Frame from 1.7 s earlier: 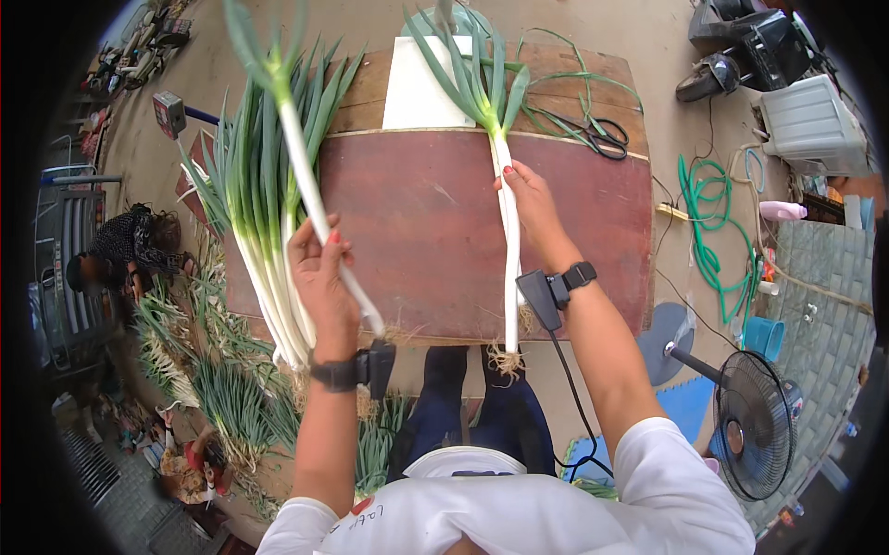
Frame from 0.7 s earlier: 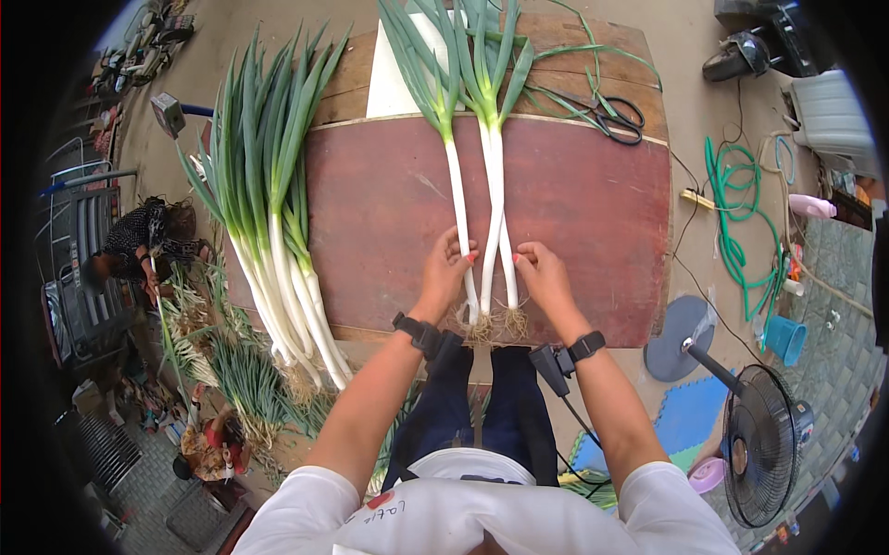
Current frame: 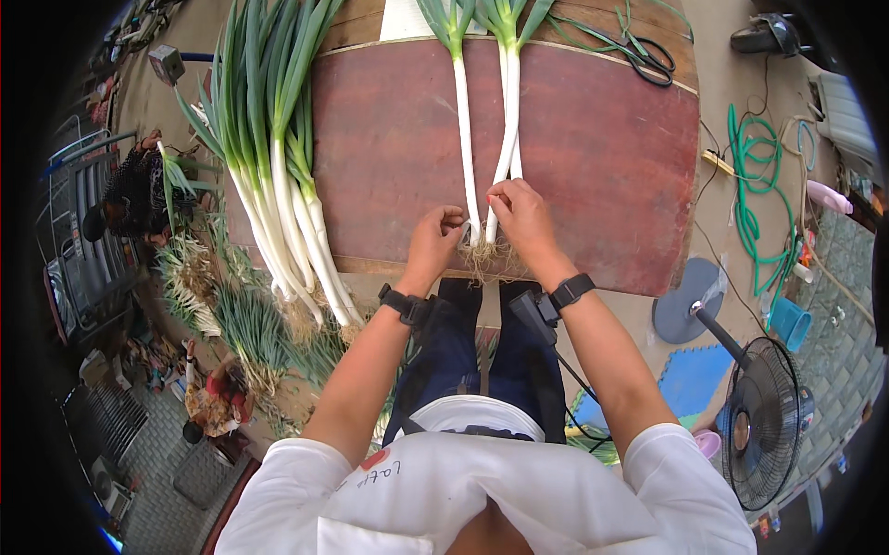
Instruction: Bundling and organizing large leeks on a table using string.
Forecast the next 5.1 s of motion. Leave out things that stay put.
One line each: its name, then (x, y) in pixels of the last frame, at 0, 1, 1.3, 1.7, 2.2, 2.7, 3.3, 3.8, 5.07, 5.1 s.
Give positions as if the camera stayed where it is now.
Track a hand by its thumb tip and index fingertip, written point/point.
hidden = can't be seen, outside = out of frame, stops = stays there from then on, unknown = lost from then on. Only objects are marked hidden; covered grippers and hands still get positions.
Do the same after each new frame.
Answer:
slender leek: (461, 83) (461, 80) (461, 80) (463, 78) (465, 85) (467, 71) (459, 81) (461, 80) (437, 84) (437, 84)
long slightly bowed leek: (513, 76) (513, 74) (515, 71) (513, 56) (534, 33) (487, 65) (467, 80) (469, 81) (451, 82) (451, 82)
straight medium leek: (504, 76) (505, 67) (505, 67) (505, 67) (505, 67) (505, 67) (489, 76) (492, 76) (473, 80) (473, 80)
left hand: (461, 228)/(459, 212) (437, 330)/(433, 331) (414, 320)/(410, 312) (465, 173)/(461, 154) (479, 190)/(462, 158) (474, 179)/(461, 146) (460, 176)/(452, 155) (469, 224)/(458, 209) (315, 299)/(315, 288) (323, 296)/(324, 285)
right hand: (493, 200)/(494, 195) (466, 215)/(479, 204) (507, 165)/(523, 153) (507, 125)/(521, 97) (551, 131)/(560, 81) (492, 123)/(501, 90) (485, 197)/(493, 181) (487, 236)/(495, 228) (348, 228)/(346, 221) (340, 230)/(337, 222)

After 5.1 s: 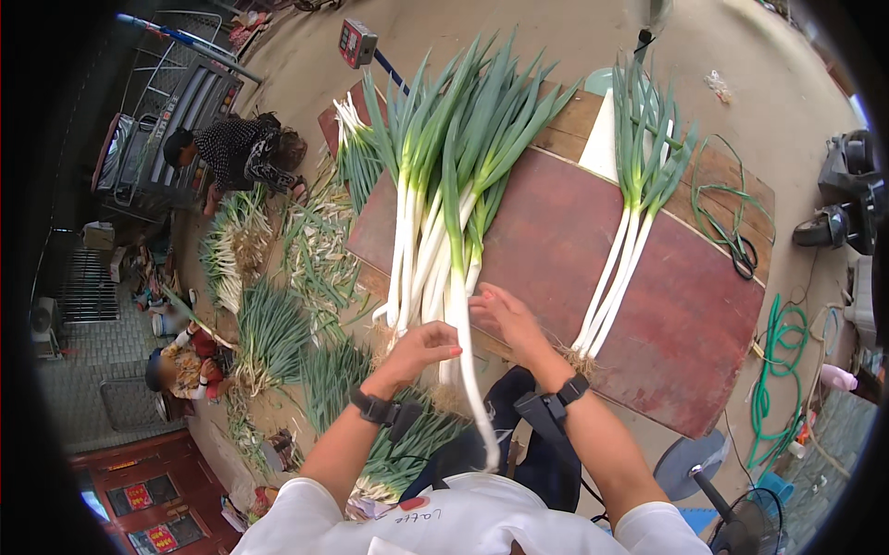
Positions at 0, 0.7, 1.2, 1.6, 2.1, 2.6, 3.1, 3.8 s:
leek with curved root end: (458, 284) (587, 340) (610, 244) (601, 212) (583, 205) (567, 200) (600, 220) (603, 221)
left hand: (459, 348)/(459, 339) (583, 116)/(588, 68) (585, 321)/(583, 316) (589, 278)/(587, 273) (577, 266)/(584, 262) (559, 251)/(570, 246) (579, 287)/(580, 276) (558, 333)/(554, 332)
right hand: (492, 300)/(486, 292) (591, 394)/(583, 358) (601, 273)/(597, 260) (610, 326)/(609, 313) (579, 334)/(573, 310) (582, 387)/(578, 390) (612, 406)/(610, 395) (584, 352)/(586, 346)

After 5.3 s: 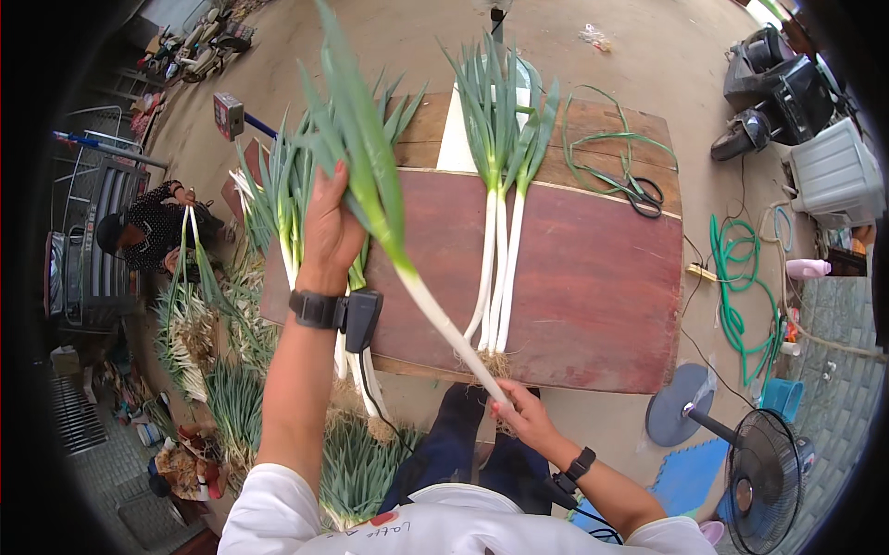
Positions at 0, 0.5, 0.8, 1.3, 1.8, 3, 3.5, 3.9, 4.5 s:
straight thin leek: (410, 277) (545, 203) (540, 211) (531, 205) (533, 221) (533, 221) (533, 221) (536, 215) (524, 208)
thick leek with broad leaves: (333, 251) (333, 251) (333, 251) (333, 251) (333, 251) (554, 238) (552, 228) (551, 218) (546, 219)
left hand: (337, 170)/(346, 146) (469, 288)/(460, 266) (465, 328)/(462, 319) (475, 323)/(472, 314) (336, 314)/(321, 305) (511, 159)/(515, 139) (475, 306)/(462, 287) (481, 317)/(478, 304) (490, 321)/(484, 301)
right hand: (493, 406)/(487, 386) (518, 321)/(521, 313) (514, 333)/(522, 325) (507, 334)/(517, 334) (513, 327)/(516, 320) (551, 379)/(545, 356) (537, 314)/(551, 299) (526, 318)/(536, 307) (526, 331)/(535, 320)

